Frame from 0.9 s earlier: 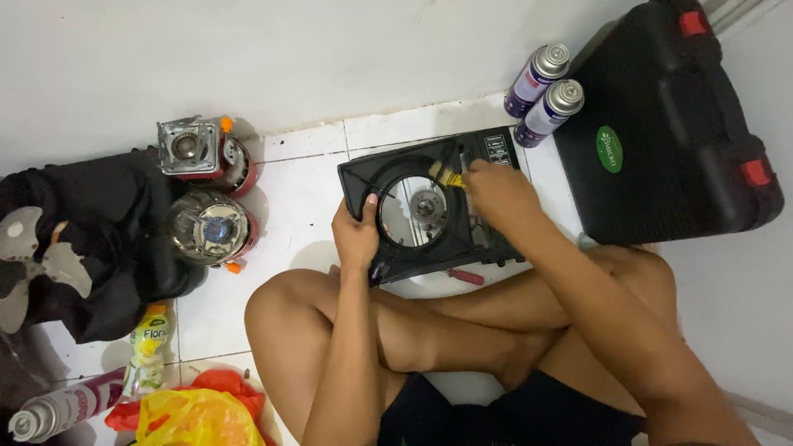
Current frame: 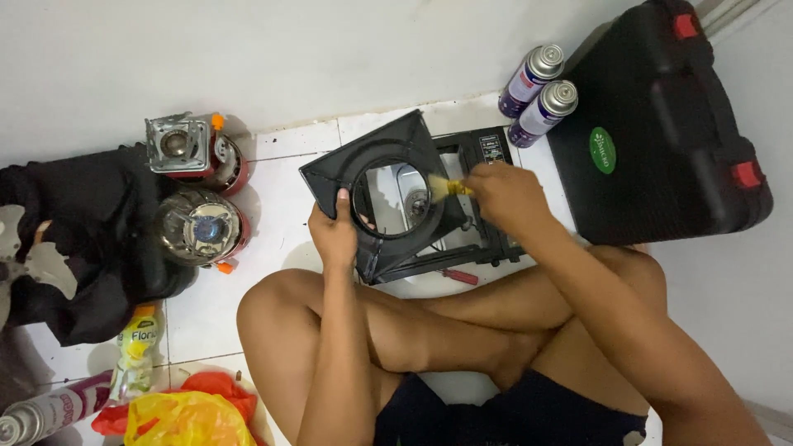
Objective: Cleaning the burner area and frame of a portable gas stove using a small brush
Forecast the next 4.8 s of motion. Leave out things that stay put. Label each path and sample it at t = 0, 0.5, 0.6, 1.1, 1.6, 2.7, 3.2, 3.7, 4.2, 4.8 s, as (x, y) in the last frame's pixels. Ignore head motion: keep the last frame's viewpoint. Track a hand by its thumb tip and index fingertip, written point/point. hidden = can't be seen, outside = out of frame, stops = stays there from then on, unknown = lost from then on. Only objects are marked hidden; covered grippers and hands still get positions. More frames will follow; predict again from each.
black square stove top plate: (387, 198) (392, 198) (392, 196) (362, 179) (366, 181) (372, 181) (396, 186) (413, 193) stops
small yellow-handled brush: (454, 187) (466, 206) (466, 189) (453, 182) (424, 217) (402, 247) (441, 194) (412, 196) (411, 215) (408, 245)
left hand: (341, 192)/(350, 202) (348, 192)/(355, 202) (346, 192)/(354, 201) (319, 192)/(327, 202) (321, 191)/(330, 199) (331, 188)/(342, 196) (359, 190)/(362, 197) (377, 191)/(377, 199) (375, 191)/(376, 198) (335, 197)/(356, 190)
right hand: (477, 187)/(469, 189) (485, 205)/(481, 202) (482, 182)/(485, 177) (472, 204)/(467, 190) (438, 229)/(424, 221) (422, 266)/(413, 258) (457, 210)/(449, 190) (431, 205)/(420, 195) (432, 224)/(416, 211) (431, 253)/(414, 237)

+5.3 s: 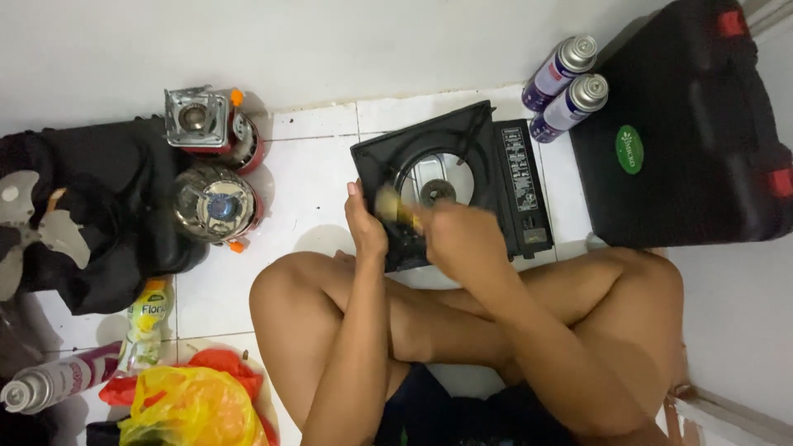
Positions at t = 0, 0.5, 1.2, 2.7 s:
black square stove top plate: (429, 185) (391, 169) (391, 166) (378, 176)
small yellow-handled brush: (404, 213) (437, 229) (461, 208) (505, 212)
left hand: (346, 186)/(379, 170) (341, 179)/(360, 186) (336, 186)/(342, 179) (313, 181)/(339, 192)
right hand: (428, 225)/(426, 225) (459, 249)/(449, 225) (477, 237)/(472, 222) (515, 235)/(511, 217)

